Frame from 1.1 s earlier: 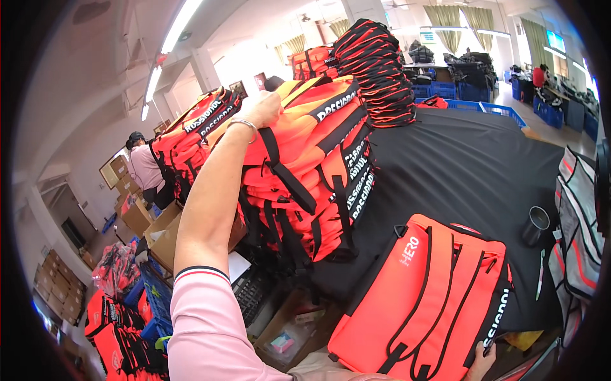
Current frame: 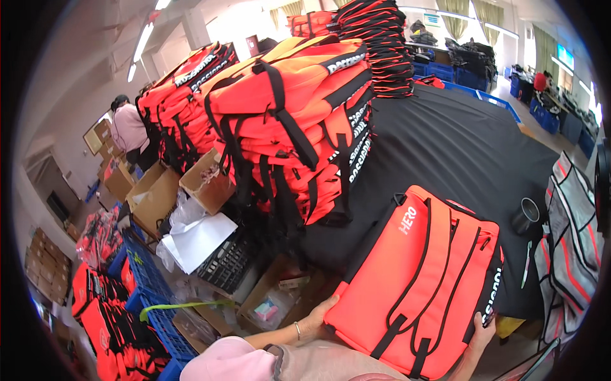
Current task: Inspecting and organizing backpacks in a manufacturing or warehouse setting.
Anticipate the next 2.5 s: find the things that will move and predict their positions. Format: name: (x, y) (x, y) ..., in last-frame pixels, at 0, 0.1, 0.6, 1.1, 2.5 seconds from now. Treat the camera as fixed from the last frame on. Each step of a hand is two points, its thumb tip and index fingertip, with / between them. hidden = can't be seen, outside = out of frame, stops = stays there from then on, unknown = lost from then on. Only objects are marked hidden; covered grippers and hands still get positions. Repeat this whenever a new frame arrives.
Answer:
orange-red HERO backpack with black straps: (420, 284) (420, 284) (486, 137) (274, 12) (325, 44)
left hand: (337, 294)/(352, 298) (337, 286)/(350, 280) (338, 58)/(355, 74) (185, 34)/(174, 26) (339, 78)/(327, 65)
right hand: (480, 312)/(487, 305) (490, 309)/(494, 301) (594, 194)/(590, 186) outside (329, 52)/(342, 53)

